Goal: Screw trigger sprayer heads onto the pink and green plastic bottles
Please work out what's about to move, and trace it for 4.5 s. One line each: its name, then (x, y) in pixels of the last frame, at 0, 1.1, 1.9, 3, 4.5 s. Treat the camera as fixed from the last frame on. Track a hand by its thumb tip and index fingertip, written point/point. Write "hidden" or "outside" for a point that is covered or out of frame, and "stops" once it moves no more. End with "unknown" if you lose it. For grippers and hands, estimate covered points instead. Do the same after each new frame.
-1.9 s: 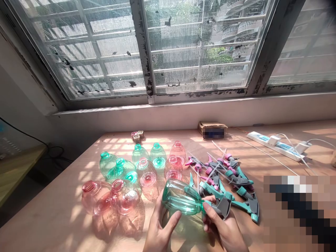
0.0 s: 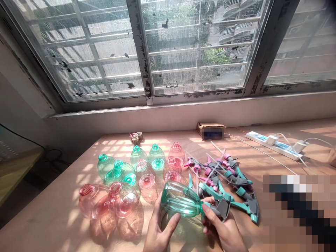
green plastic bottle: (181, 200) (180, 199) (181, 199) (175, 200) (173, 199)
left hand: (175, 211)/(166, 189) (175, 211)/(165, 188) (175, 211)/(166, 190) (172, 208)/(159, 190) (166, 206)/(153, 189)
right hand: (203, 202)/(203, 205) (203, 202)/(203, 206) (203, 202)/(202, 206) (196, 212)/(196, 208) (194, 214)/(193, 201)

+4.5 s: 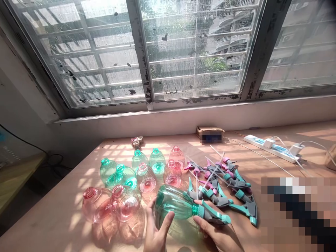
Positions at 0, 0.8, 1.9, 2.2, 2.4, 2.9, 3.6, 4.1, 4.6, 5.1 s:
green plastic bottle: (174, 202) (176, 204) (179, 201) (178, 205) (182, 203) (180, 210) (185, 204) (181, 211) (186, 203) (187, 206)
teal and grey trigger sprayer head: (215, 213) (216, 214) (216, 213) (216, 213) (220, 210) (219, 211) (222, 209) (220, 211) (224, 210) (225, 209)
left hand: (168, 208)/(154, 193) (166, 208)/(159, 194) (166, 207)/(160, 192) (168, 208)/(157, 194) (173, 212)/(164, 194) (174, 212)/(166, 194) (177, 216)/(167, 193) (167, 209)/(165, 195) (178, 218)/(168, 191) (178, 219)/(170, 193)
right hand: (194, 216)/(194, 203) (197, 210)/(196, 208) (198, 211)/(199, 211) (198, 209)/(199, 210) (203, 205)/(204, 206) (200, 209)/(201, 209) (205, 204)/(207, 207) (203, 208)/(204, 210) (206, 205)/(209, 207) (208, 205)/(211, 207)

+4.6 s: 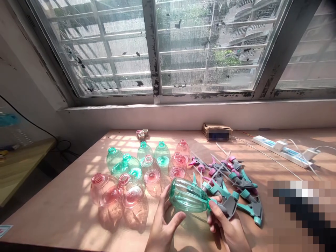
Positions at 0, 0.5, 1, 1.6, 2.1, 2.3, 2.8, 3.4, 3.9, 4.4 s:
green plastic bottle: (189, 196) (191, 199) (186, 203) stops
left hand: (181, 210)/(171, 184) (181, 211)/(173, 186) (179, 209)/(172, 186) (179, 207)/(171, 185) (180, 208)/(171, 186) (181, 209)/(171, 185) (181, 213)/(171, 186) (176, 205)/(169, 186) stops

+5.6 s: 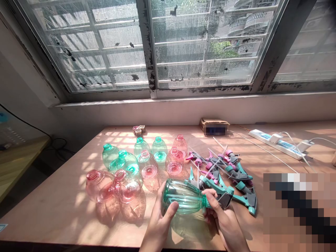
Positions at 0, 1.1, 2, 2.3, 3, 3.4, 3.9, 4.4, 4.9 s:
left hand: (173, 197)/(167, 181) (174, 197)/(167, 181) (174, 198)/(168, 181) (174, 199)/(168, 181) (175, 198)/(168, 181) (175, 197)/(168, 180) (175, 198)/(169, 180) (177, 199)/(171, 180) (178, 203)/(169, 179)

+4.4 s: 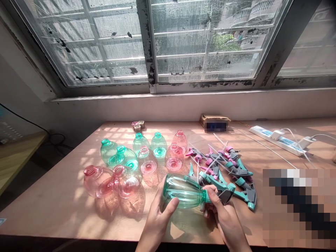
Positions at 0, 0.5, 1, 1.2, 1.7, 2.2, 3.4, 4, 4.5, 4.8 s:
green plastic bottle: (183, 191) (185, 190) (182, 187) (180, 189) (245, 164) (254, 143) (252, 146) stops
teal and grey trigger sprayer head: (224, 195) (224, 196) (217, 193) (212, 185) (296, 142) (260, 121) stops
pink plastic bottle: (174, 158) (174, 158) (174, 158) (174, 158) (174, 158) (174, 158) (174, 158) (175, 185) stops
left hand: (176, 195)/(170, 176) (177, 199)/(168, 176) (174, 194)/(165, 173) (172, 193)/(167, 176) (180, 201)/(185, 190) (178, 200)/(183, 190) (177, 197)/(180, 190) (181, 199)/(159, 174) (176, 196)/(160, 176) (177, 197)/(162, 175)
right hand: (207, 188)/(202, 192) (208, 187)/(204, 191) (204, 196)/(202, 194) (198, 202)/(204, 192) (246, 165)/(258, 153) (250, 137)/(256, 134) (196, 169)/(201, 157) (173, 177)/(177, 164) (208, 177)/(209, 170) (207, 175)/(210, 171)

